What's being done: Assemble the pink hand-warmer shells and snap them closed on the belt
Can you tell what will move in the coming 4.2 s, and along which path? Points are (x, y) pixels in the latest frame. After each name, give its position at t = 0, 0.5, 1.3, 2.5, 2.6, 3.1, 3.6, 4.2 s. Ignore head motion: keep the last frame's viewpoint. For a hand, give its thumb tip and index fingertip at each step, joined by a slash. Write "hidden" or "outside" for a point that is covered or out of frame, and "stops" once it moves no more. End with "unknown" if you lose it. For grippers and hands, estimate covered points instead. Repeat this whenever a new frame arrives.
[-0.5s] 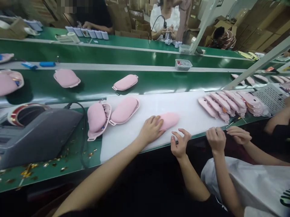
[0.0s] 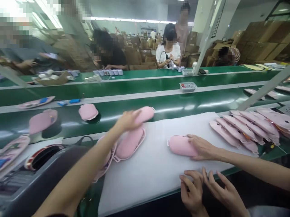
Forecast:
pink hand-warmer shell with padded lid: (139, 136) (151, 173) (143, 173) (145, 174) (145, 174) (142, 170) (139, 167) (141, 167)
right hand: (218, 176)/(192, 175) (168, 177)/(166, 162) (145, 177)/(143, 175) (145, 182)/(142, 187) (145, 182)/(142, 187) (148, 176)/(147, 177) (137, 178)/(138, 179) (143, 180)/(141, 182)

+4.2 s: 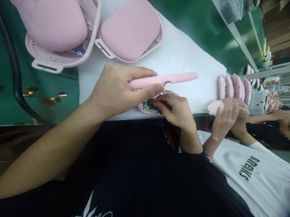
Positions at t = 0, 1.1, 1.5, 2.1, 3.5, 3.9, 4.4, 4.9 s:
pink hand-warmer shell with padded lid: (161, 87) (161, 87) (162, 87) (162, 89) (159, 93) (155, 93) (155, 97) (156, 96)
left hand: (162, 85)/(158, 83) (166, 89)/(156, 84) (161, 92)/(155, 85) (161, 90)/(155, 86) (159, 99)/(155, 86) (156, 96)/(152, 88) (156, 102)/(151, 86) (156, 104)/(154, 89)
right hand: (155, 102)/(151, 104) (155, 102)/(152, 101) (153, 99)/(150, 103) (155, 100)/(153, 102) (155, 114)/(150, 108) (153, 101)/(147, 101) stops

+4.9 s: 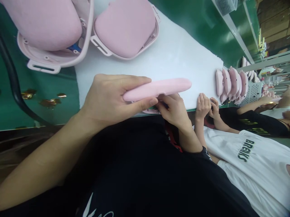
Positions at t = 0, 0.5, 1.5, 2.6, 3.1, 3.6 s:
pink hand-warmer shell with padded lid: (156, 92) (157, 92) (159, 94) hidden (180, 85) (180, 85)
pink hand-warmer shell with padded lid: hidden hidden hidden outside (162, 57) (155, 102)
right hand: (155, 99)/(152, 101) (157, 102)/(156, 105) (158, 104)/(157, 107) (178, 125)/(170, 128) unknown

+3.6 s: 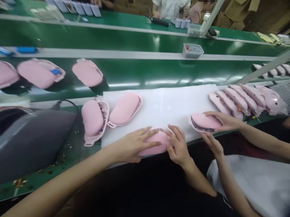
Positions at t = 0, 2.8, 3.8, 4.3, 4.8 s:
pink hand-warmer shell with padded lid: (154, 142) (187, 107) stops
pink hand-warmer shell with padded lid: (87, 73) (157, 143) (151, 128) (150, 128) (154, 128)
left hand: (140, 152)/(158, 140) (147, 145)/(167, 137) (141, 138)/(149, 120) (143, 130)/(147, 119) (150, 136)/(150, 124)
right hand: (166, 145)/(162, 134) (174, 140)/(171, 132) (166, 127)/(163, 124) (163, 135)/(160, 138) (162, 128)/(162, 129)

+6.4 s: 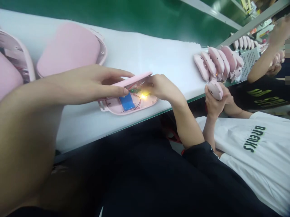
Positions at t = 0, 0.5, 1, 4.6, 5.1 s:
pink hand-warmer shell with padded lid: (130, 94) (130, 91) (127, 93) (175, 76) (175, 76)
left hand: (130, 90)/(135, 79) (130, 84)/(130, 74) (134, 89)/(136, 80) unknown
right hand: (142, 86)/(145, 91) (142, 89)/(146, 91) (112, 90)/(121, 100) (184, 100)/(181, 96) (168, 105)/(161, 105)

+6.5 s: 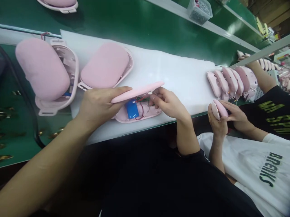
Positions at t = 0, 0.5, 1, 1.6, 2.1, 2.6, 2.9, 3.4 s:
left hand: (123, 92)/(130, 90) (125, 93)/(131, 90) (125, 93)/(131, 90) (123, 92)/(130, 90) (126, 94)/(131, 92) (129, 92)/(131, 91) (129, 96)/(130, 93) (128, 98)/(131, 92)
right hand: (150, 94)/(150, 98) (147, 101)/(151, 105) (151, 99)/(147, 102) (153, 97)/(151, 100) (159, 96)/(153, 99) (152, 95)/(151, 98) (143, 102)/(144, 104) (154, 101)/(149, 102)

